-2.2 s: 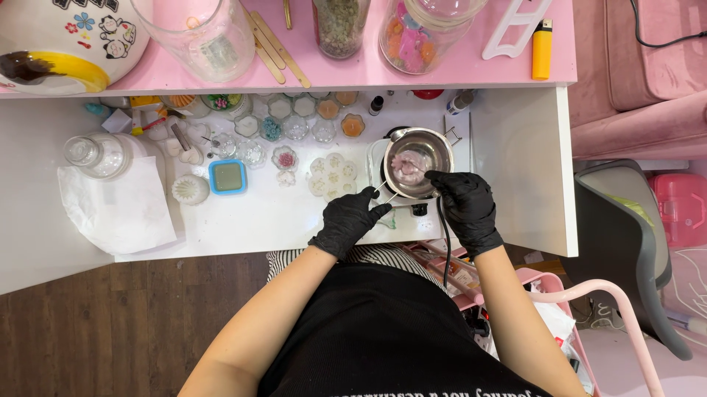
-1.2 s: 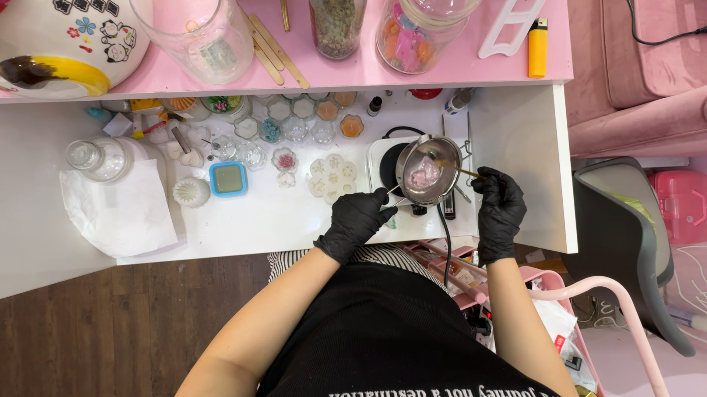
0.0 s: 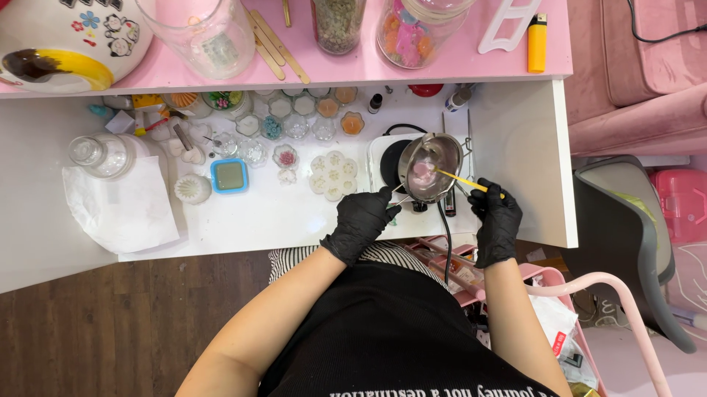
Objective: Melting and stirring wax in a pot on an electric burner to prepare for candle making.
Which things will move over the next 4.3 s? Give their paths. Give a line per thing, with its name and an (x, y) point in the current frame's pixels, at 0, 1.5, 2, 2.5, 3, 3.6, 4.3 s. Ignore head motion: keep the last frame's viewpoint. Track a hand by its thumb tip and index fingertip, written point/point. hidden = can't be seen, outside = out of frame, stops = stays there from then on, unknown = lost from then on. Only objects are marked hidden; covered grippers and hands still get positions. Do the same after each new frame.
small steel melting pot with wire handle: (431, 167) (416, 165) stops
long gold stirring spoon: (464, 181) (457, 173) (422, 170) (425, 176) (419, 175) (442, 171) (431, 176)
left hand: (397, 209)/(388, 193) (389, 210)/(375, 204) stops
right hand: (494, 185)/(484, 181) (483, 178)/(477, 172) (438, 174)/(429, 164) (449, 182)/(435, 168) (433, 182)/(427, 168) (457, 173)/(448, 162) (454, 176)/(444, 166)

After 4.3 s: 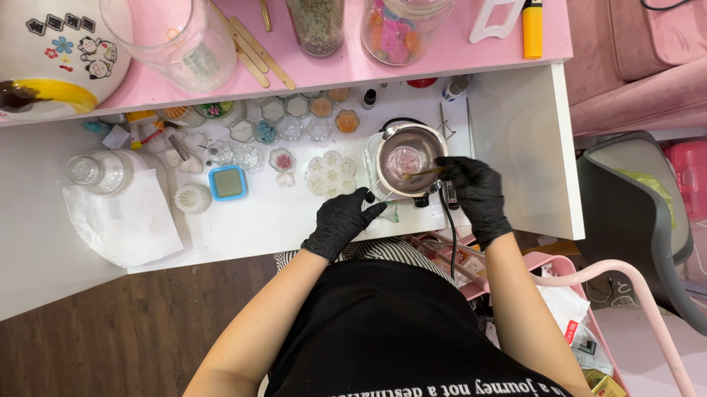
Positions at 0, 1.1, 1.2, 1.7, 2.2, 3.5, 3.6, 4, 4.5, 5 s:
long gold stirring spoon: (429, 171) (425, 168) (441, 160) (435, 163) (435, 157) (439, 156) (427, 159) (427, 166) (439, 165) (446, 157)
left hand: (383, 208)/(369, 201) (384, 208)/(369, 201) (383, 209)/(368, 201) (383, 209)/(367, 197) (363, 222)/(363, 183) (363, 219)/(366, 188) stops
right hand: (451, 169)/(441, 160) (449, 174)/(443, 161) (457, 167)/(450, 153) (450, 175)/(441, 162) (451, 164)/(441, 153) (456, 153)/(453, 147) (444, 160)/(438, 153) (450, 162)/(440, 156) (456, 165)/(449, 156) (467, 161)/(461, 152)

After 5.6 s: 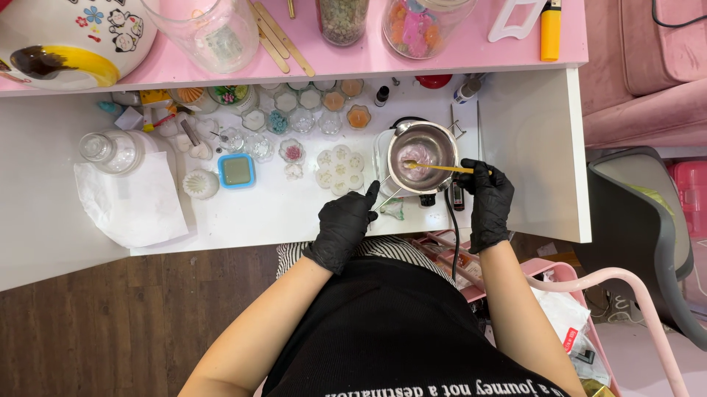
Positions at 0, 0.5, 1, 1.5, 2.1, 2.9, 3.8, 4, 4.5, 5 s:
long gold stirring spoon: (446, 169) (459, 167) (451, 168) (466, 174) (458, 169) (440, 168) (439, 168) (437, 165) stops
left hand: (373, 215)/(377, 183) (378, 221)/(384, 187) (377, 221)/(382, 186) (376, 216)/(392, 185) (380, 224)/(383, 186) stops
right hand: (479, 164)/(468, 162) (489, 167)/(484, 162) (483, 166)/(476, 162) (494, 168)/(484, 168) (491, 169)/(485, 165) (464, 179)/(451, 163) (455, 171)/(448, 161) (452, 170)/(446, 160) (449, 168)/(441, 160) (446, 164)/(438, 159)

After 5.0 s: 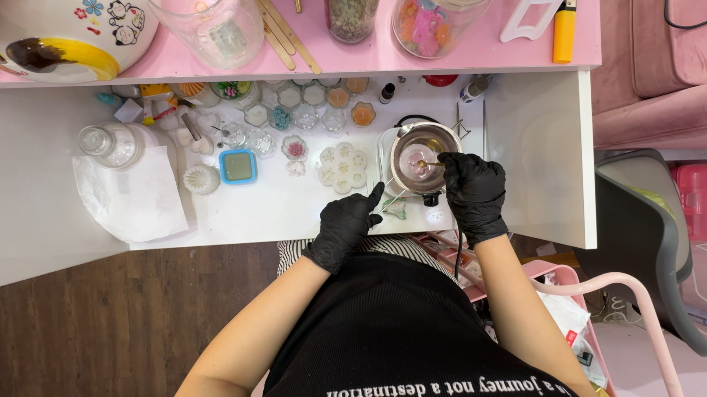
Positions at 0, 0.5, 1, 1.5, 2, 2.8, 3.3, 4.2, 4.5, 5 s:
long gold stirring spoon: (435, 163) (426, 160) (425, 161) (436, 165) (428, 165) (432, 156) (432, 162) (464, 157) (465, 158) (468, 177)
right hand: (449, 164)/(441, 158) (441, 163)/(432, 155) (440, 167)/(432, 160) (456, 163)/(443, 155) (446, 164)/(434, 158) (445, 159)/(437, 151) (450, 166)/(441, 160) (490, 155)/(485, 151) (489, 164)/(486, 156) (498, 171)/(486, 174)

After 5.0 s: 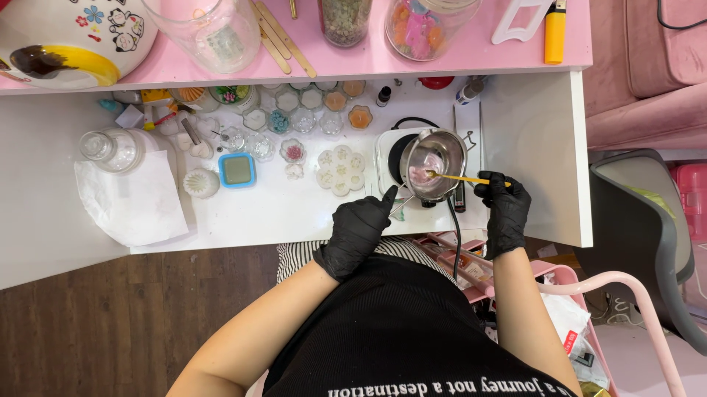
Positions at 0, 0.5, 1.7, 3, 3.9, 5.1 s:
long gold stirring spoon: (466, 179) (446, 177) (457, 179) (432, 171) (439, 172) (439, 172)
left hand: (382, 221)/(393, 187) (381, 224)/(384, 186) (383, 224)/(389, 187) (378, 222)/(380, 186) stops
right hand: (496, 173)/(485, 175) (475, 177)/(471, 172) (487, 173)/(482, 172) (459, 173)/(452, 163) (412, 212)/(414, 199) (413, 209)/(431, 205)

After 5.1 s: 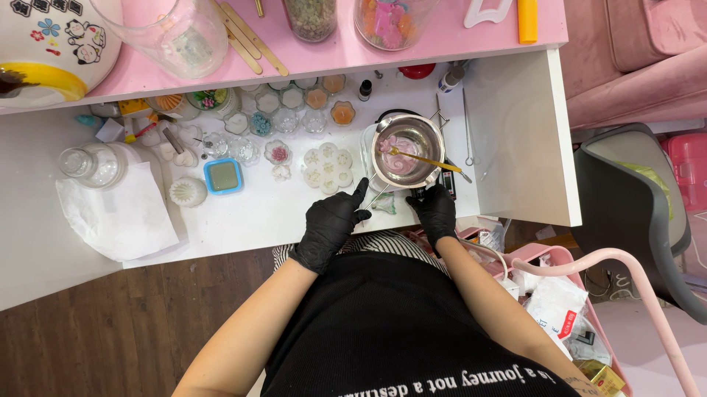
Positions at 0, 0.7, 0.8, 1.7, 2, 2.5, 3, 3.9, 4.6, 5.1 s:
long gold stirring spoon: (428, 161) (428, 161) (428, 161) (429, 143) (438, 145) (431, 166) (425, 161) stops
right hand: (406, 201)/(423, 196) (418, 194)/(439, 198) (427, 188)/(444, 191) (441, 154)/(434, 140) (457, 155)/(449, 145) (459, 163)/(449, 157) (490, 209)/(487, 200) (485, 295)/(509, 290) (488, 304)/(509, 278) (498, 279)/(510, 294)

